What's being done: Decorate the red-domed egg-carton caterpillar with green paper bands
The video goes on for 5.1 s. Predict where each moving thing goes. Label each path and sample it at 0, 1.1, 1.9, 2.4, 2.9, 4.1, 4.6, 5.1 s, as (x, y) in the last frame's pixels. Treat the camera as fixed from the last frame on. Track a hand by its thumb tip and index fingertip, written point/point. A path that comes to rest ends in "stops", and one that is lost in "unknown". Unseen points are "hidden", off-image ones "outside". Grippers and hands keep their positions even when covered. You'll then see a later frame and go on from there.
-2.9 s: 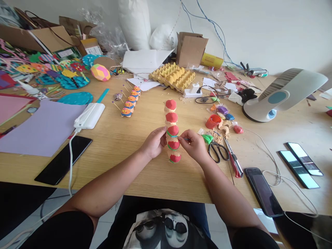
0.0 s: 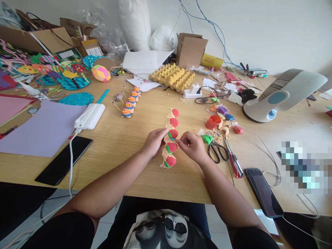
thin blue sculpting tool: (176, 140) (177, 140) (177, 138) (177, 139) (183, 141) stops
left hand: (170, 129)/(171, 135) (171, 133)/(167, 142) (166, 126)/(169, 131) (168, 127)/(169, 135) (170, 129)/(167, 139) (168, 128)/(169, 136) (170, 130)/(169, 138) (171, 131)/(171, 139)

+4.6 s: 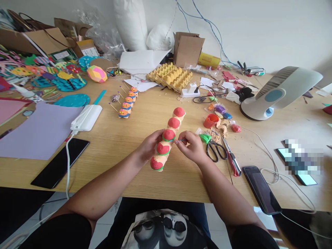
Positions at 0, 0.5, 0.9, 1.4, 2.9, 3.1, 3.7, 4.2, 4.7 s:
red-domed egg-carton caterpillar: (169, 137) (169, 138) (168, 138) (169, 139) (172, 135) (175, 134) (176, 136) (180, 133) (177, 136)
thin blue sculpting tool: (180, 142) (180, 142) (181, 142) (181, 142) (192, 137) (194, 136) stops
left hand: (167, 130)/(167, 138) (169, 131)/(169, 139) (167, 130)/(167, 140) (168, 131)/(167, 141) (166, 127)/(173, 132) unknown
right hand: (175, 141)/(180, 143) (174, 141)/(181, 142) (175, 141)/(182, 143) (174, 142)/(181, 143) (177, 137)/(175, 137) (181, 135)/(178, 136) (183, 133)/(185, 141) (186, 130)/(189, 139) (183, 132)/(187, 140)

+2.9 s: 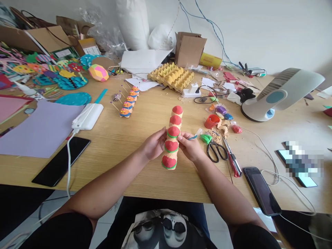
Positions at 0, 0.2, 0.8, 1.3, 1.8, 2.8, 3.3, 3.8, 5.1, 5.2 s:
red-domed egg-carton caterpillar: (173, 136) (176, 134) (177, 136) (181, 133) (178, 136) (176, 136) stops
thin blue sculpting tool: (192, 138) (195, 137) (196, 136) (199, 136) (196, 136) (196, 137) (194, 138) (195, 139) (195, 141) (194, 141)
right hand: (178, 137)/(176, 137) (182, 135)/(179, 136) (184, 133)/(186, 141) (187, 131)/(190, 139) (184, 132)/(188, 141) (184, 136)/(180, 137) (181, 138)/(178, 137) (181, 138)/(178, 138) (177, 139)/(180, 141) (177, 139)/(180, 142)

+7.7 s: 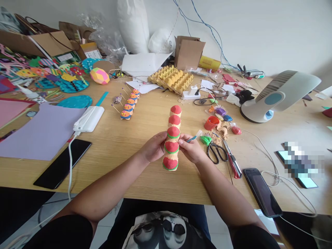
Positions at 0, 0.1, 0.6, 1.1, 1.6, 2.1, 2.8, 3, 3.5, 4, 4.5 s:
right hand: (179, 140)/(177, 140) (179, 140)/(177, 138) (182, 140)/(178, 139) (183, 140)/(179, 140) (183, 141)/(179, 140) (181, 141)/(179, 140) (182, 139)/(180, 142) (182, 140)/(181, 142) (183, 139)/(183, 143) (178, 141)/(177, 142) (176, 143)/(188, 144)

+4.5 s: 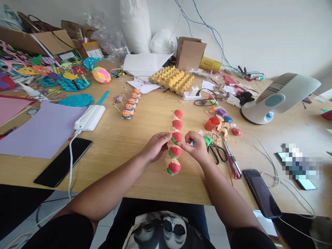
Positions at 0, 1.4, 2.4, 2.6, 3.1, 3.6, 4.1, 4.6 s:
thin blue sculpting tool: (191, 142) (193, 133) (192, 133) (192, 133) (192, 133) (184, 140) (199, 137) (192, 127)
green clay in plastic wrap: (207, 141) (207, 141) (207, 141) (207, 141) (207, 141) (207, 141) (200, 137) (193, 133)
left hand: (172, 134)/(174, 138) (172, 133)/(175, 136) (172, 135)/(173, 138) (172, 134)/(173, 137) (172, 136)/(174, 136) (168, 141)/(170, 140) (160, 138)/(165, 135) (171, 134)/(170, 134)
right hand: (177, 142)/(188, 144) (186, 130)/(184, 136) (182, 135)/(184, 139) (180, 137)/(181, 138) (182, 135)/(182, 138) (180, 142)/(178, 144) (196, 139)/(203, 131) (189, 132)/(190, 127)

